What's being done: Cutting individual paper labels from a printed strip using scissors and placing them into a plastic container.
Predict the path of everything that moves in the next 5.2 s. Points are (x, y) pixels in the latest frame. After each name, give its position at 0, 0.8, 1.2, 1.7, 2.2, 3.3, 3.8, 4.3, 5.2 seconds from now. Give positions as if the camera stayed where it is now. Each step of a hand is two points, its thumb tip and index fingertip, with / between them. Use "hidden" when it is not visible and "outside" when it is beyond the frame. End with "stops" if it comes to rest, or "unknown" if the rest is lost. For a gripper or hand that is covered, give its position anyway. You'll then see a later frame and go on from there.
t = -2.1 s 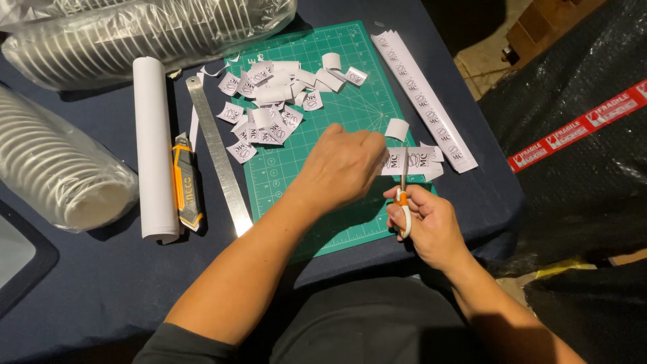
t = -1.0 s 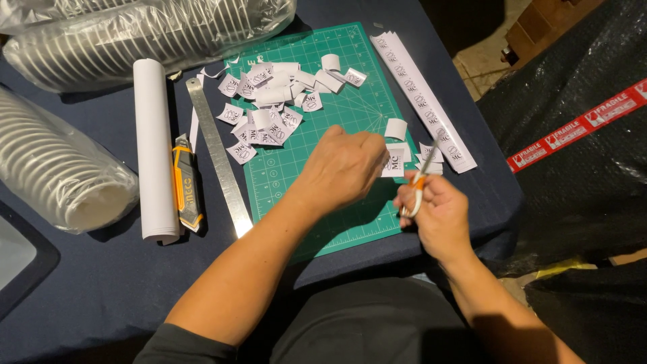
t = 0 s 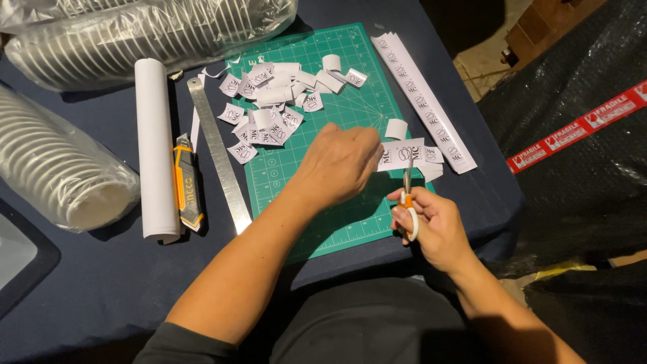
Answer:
orange and white scissors: (407, 194) (401, 188) (397, 189) (396, 189) (395, 190) (448, 147) (399, 190) stops
left hand: (375, 147)/(370, 156) (374, 148)/(370, 157) (374, 147)/(370, 158) (375, 149)/(371, 159) (374, 148)/(370, 158) (375, 145)/(377, 147) (382, 146)/(386, 148) stops
right hand: (395, 209)/(390, 200) (388, 203)/(383, 199) (384, 205)/(380, 200) (383, 205)/(382, 200) (382, 206)/(382, 199) (421, 150)/(431, 139) (385, 206)/(383, 194) (384, 200)/(381, 191) (382, 202)/(380, 192)

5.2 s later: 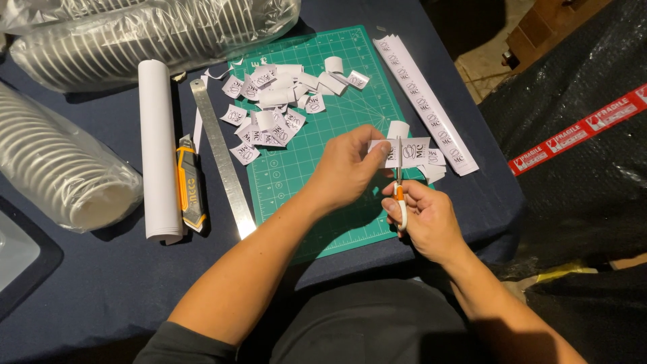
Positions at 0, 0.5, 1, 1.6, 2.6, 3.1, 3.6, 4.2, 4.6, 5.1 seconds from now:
orange and white scissors: (399, 187) (399, 187) (436, 183) (495, 175) (512, 183) (501, 196) (463, 187) (488, 125) (462, 121) (460, 124)
short printed label strip: (399, 153) (397, 152) (361, 155) (351, 158) stops
square MC paper label: hidden hidden (407, 149) (413, 152) (436, 191) (427, 198) (412, 191) (394, 196) stops
pile of cut paper labels: (276, 104) (276, 104) (276, 104) (276, 104) (276, 104) (276, 104) (276, 104) (283, 102) (301, 117) (315, 127)
left hand: (387, 149)/(391, 151) (386, 146)/(391, 150) (356, 147)/(351, 151) (413, 154)/(404, 157) (420, 192)/(416, 177) (426, 210)/(427, 207) (382, 207)/(382, 207) (275, 106)/(240, 74) (304, 133)/(288, 111) (145, 84)/(153, 99)
right hand: (384, 203)/(382, 194) (383, 203)/(384, 196) (421, 192)/(416, 183) (457, 181)/(459, 169) (451, 188)/(469, 171) (440, 195)/(463, 177) (424, 190)/(444, 170) (467, 135)/(492, 122) (466, 133)/(474, 126) (476, 112)/(472, 112)

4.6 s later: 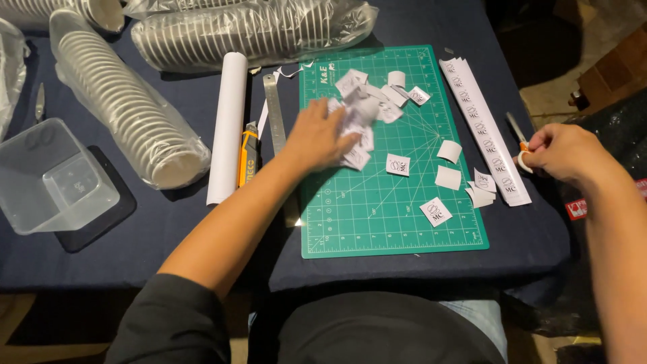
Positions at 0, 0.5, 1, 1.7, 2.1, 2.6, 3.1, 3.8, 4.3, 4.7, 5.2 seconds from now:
clear plastic container: (55, 179) (55, 179) (74, 182) (45, 151) (358, 166) (401, 202) stops
pile of cut paper labels: (359, 119) (371, 130) (371, 130) (371, 130) (371, 130) (371, 130) (369, 135) (384, 108) (417, 197) (398, 207) (398, 207)
left hand: (360, 134)/(347, 111) (232, 68)/(236, 83) (64, 121)/(64, 116) (34, 183)/(36, 167) (314, 206)/(323, 207) (379, 237)/(364, 221) (372, 184)/(357, 117) (370, 123)/(362, 106) (397, 224)/(397, 171) (361, 160)/(366, 141) (392, 177)/(370, 113)
right hand: (523, 161)/(533, 155) (538, 141)/(534, 141) (490, 173)/(496, 156) (498, 187)/(500, 187) (551, 168)/(542, 155) (432, 135)/(436, 100) (373, 174)/(362, 106) (402, 113)/(382, 95) (423, 208)/(416, 179) (479, 198)/(472, 162) (438, 191)/(448, 154)

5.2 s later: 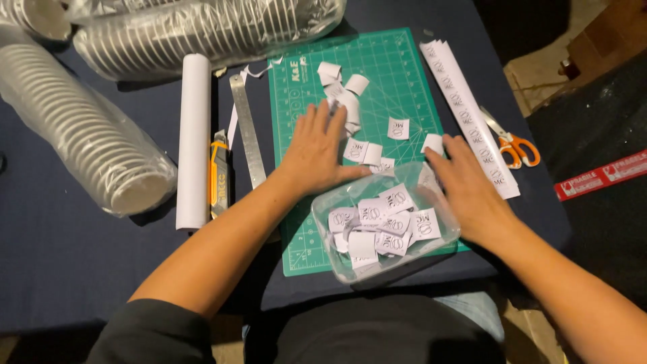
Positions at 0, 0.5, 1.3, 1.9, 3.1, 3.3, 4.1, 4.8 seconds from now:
clear plastic container: (384, 224) (384, 224) (384, 224) (384, 224) (377, 237) (376, 233) (359, 221) (326, 187)
pile of cut paper labels: (380, 226) (380, 226) (380, 226) (380, 226) (380, 226) (380, 226) (380, 226) (320, 195)
left hand: (372, 179)/(344, 111) (367, 90)/(335, 52) (357, 152)/(343, 70) (336, 111)/(334, 110) (364, 308)/(342, 242) (367, 299)/(335, 230) (348, 277)/(304, 203) (333, 237)/(276, 182)
right hand: (421, 190)/(429, 150) (366, 187)/(380, 110) (343, 136)/(351, 74) (361, 110)/(362, 100) (410, 124)/(412, 126) (378, 132)/(389, 109) (372, 103)/(367, 102) (461, 137)/(460, 118)

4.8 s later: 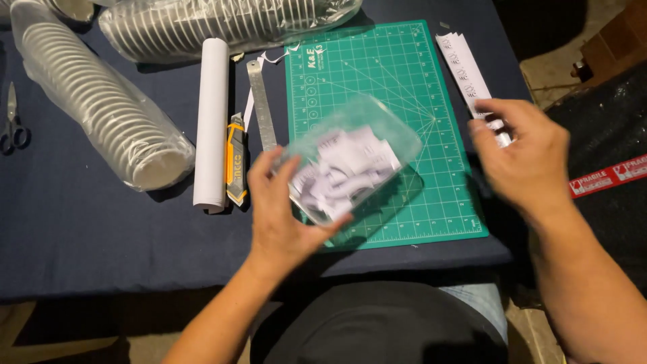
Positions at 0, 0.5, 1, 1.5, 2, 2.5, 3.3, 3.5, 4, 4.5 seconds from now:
clear plastic container: (349, 162) (210, 130) outside (19, 202) (54, 197) (54, 197) (54, 197) (54, 197) (54, 197) hidden
pile of cut paper labels: (342, 170) (212, 148) outside (21, 204) (46, 200) (46, 200) hidden hidden hidden hidden
long printed label strip: hidden hidden hidden (471, 95) (475, 91) (474, 104) (468, 79) (376, 128) (359, 147) (353, 146)
left hand: (350, 215)/(298, 158) (226, 195)/(168, 170) (2, 233)/outside (32, 248)/outside (409, 186)/(403, 181) (429, 176)/(421, 172) (428, 157)/(429, 146) (432, 146)/(442, 124) (413, 141)/(407, 147) (399, 139)/(398, 148)
right hand: (478, 123)/(479, 104) (491, 158)/(507, 146) (487, 149)/(500, 143) (480, 152)/(500, 149) (501, 158)/(505, 164) (502, 164)/(514, 161) (531, 141)/(535, 146) (465, 156)/(470, 157) (460, 150)/(461, 144) (526, 143)/(527, 135)

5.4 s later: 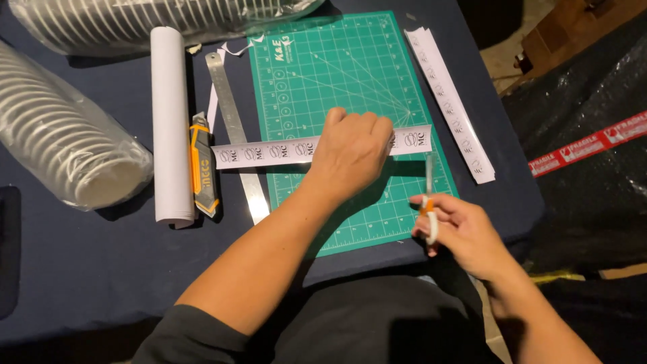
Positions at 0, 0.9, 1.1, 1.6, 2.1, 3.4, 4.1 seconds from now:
orange and white scissors: (429, 200) (409, 185) (409, 184) (409, 185) (409, 185) (467, 129) (415, 183)
long printed label strip: (323, 149) (336, 152) (337, 152) (337, 154) (337, 155) (343, 140) (354, 149)
right hand: (420, 224)/(412, 202) (402, 203)/(393, 182) (402, 204)/(394, 182) (400, 206)/(394, 182) (400, 206)/(394, 184) (444, 143)/(445, 127) (401, 200)/(394, 184)

